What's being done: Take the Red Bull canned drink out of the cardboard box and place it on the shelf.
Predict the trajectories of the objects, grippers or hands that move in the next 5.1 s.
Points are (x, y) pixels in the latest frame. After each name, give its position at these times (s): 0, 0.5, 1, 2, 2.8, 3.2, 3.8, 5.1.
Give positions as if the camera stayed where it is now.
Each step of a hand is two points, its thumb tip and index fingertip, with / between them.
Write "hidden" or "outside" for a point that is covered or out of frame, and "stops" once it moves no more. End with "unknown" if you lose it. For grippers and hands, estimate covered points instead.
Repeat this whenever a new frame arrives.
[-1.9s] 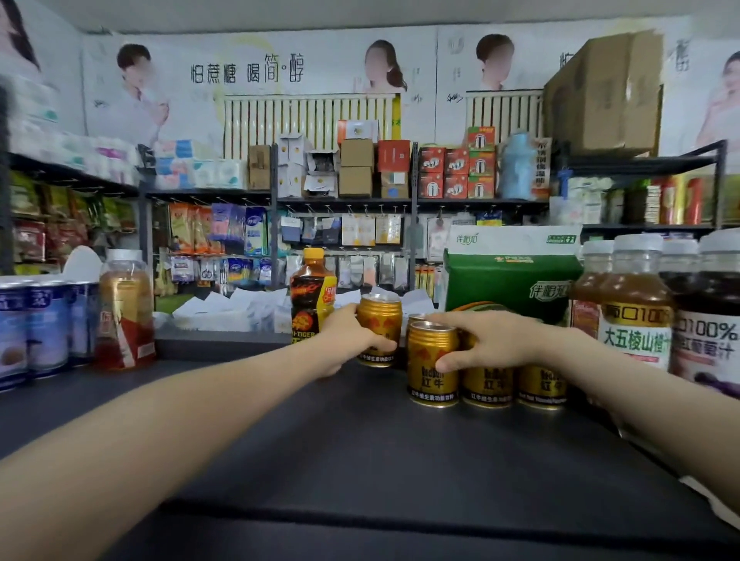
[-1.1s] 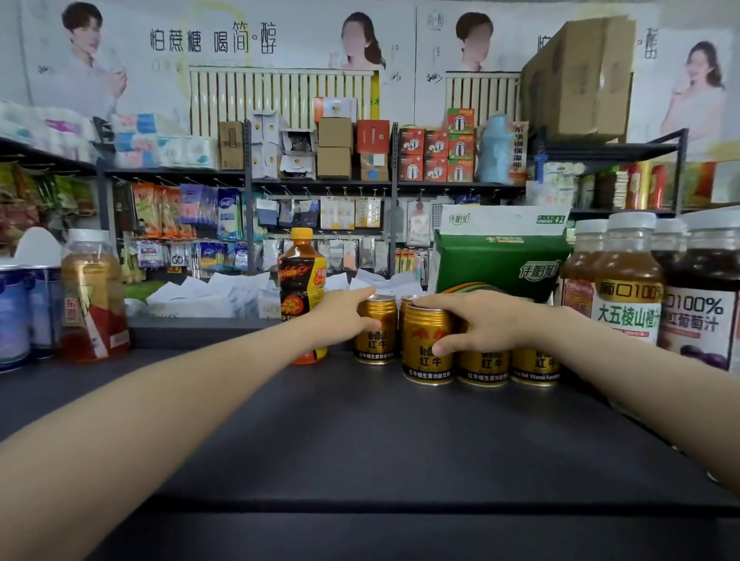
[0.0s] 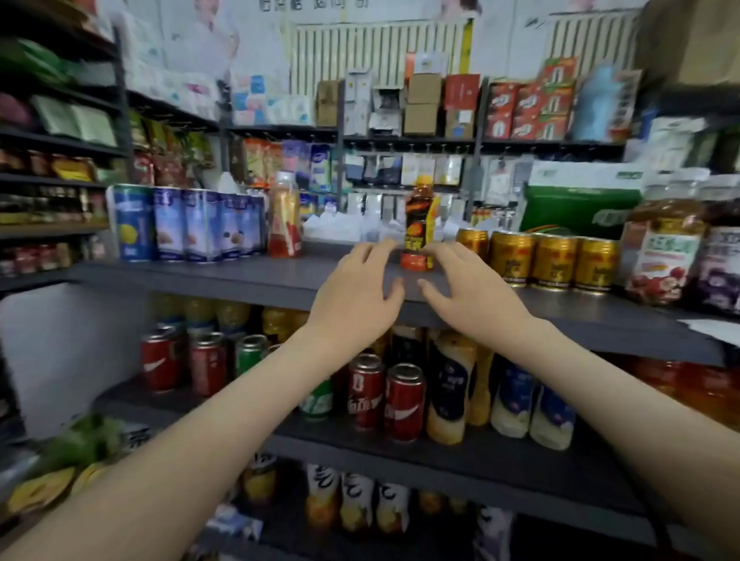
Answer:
left hand: (402, 274)/(399, 234) outside outside outside outside outside outside outside
right hand: (417, 277)/(419, 247) outside outside outside outside outside outside outside

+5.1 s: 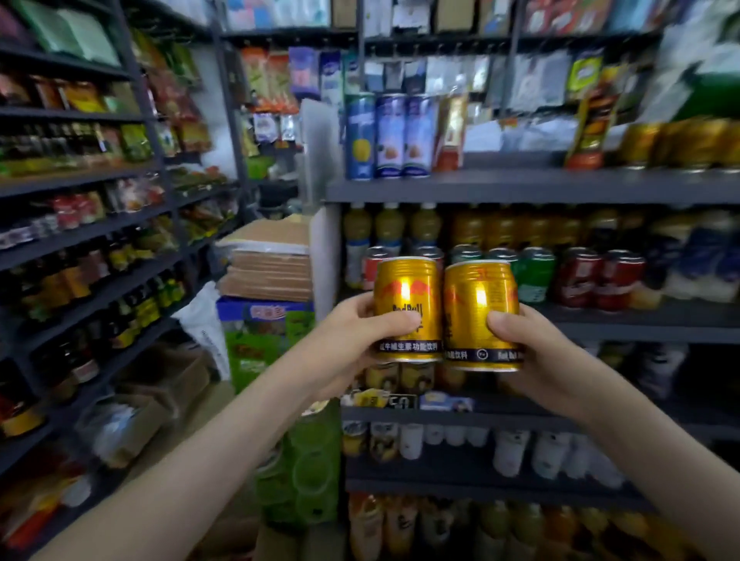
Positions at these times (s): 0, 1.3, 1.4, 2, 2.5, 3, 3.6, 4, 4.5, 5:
gold Red Bull can: (408, 309) (732, 116) (725, 122) outside (738, 119) (721, 106) outside outside outside outside
gold Red Bull can: (481, 315) outside outside outside outside (706, 136) outside stops
left hand: (416, 325)/(416, 305) outside/(720, 114) (738, 131)/(715, 120) outside/(699, 127) outside/(691, 113) outside/(679, 102) outside/(728, 108) outside (704, 139)/(702, 106) (708, 147)/(711, 104)
right hand: (482, 331)/(442, 307) outside outside outside (721, 143)/(709, 102) (688, 140)/(677, 110) (737, 94)/(728, 66) outside outside outside

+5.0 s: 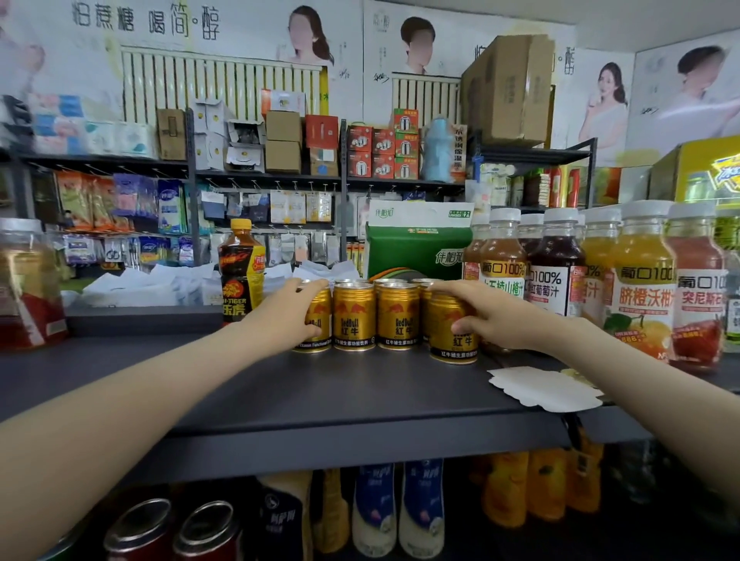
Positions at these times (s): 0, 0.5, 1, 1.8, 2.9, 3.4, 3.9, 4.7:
left hand: (325, 327)/(327, 273) (332, 314)/(323, 261) outside/(91, 531) unknown
right hand: (449, 323)/(427, 280) (415, 332)/(409, 277) outside/(95, 518) unknown

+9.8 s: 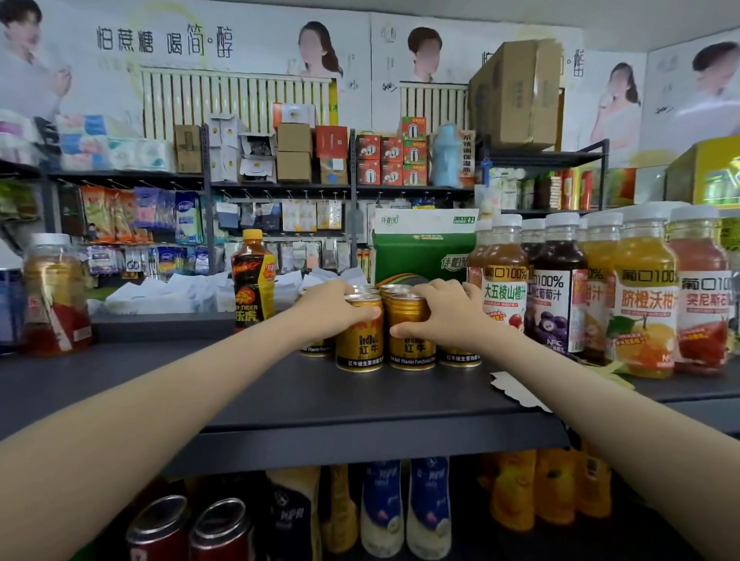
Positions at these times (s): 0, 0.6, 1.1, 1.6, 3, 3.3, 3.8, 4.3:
left hand: (384, 307)/(362, 299) (345, 352)/(329, 291) outside unknown
right hand: (388, 323)/(406, 284) (392, 349)/(388, 290) outside unknown

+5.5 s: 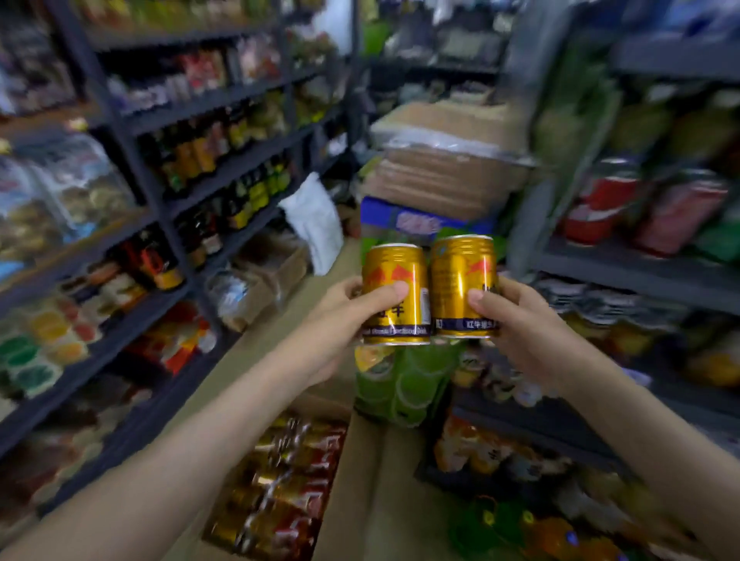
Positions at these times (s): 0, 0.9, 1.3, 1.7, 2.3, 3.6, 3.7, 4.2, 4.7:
gold Red Bull can: (397, 294) hidden outside outside outside outside outside outside outside
gold Red Bull can: (465, 287) hidden hidden hidden outside outside outside outside outside

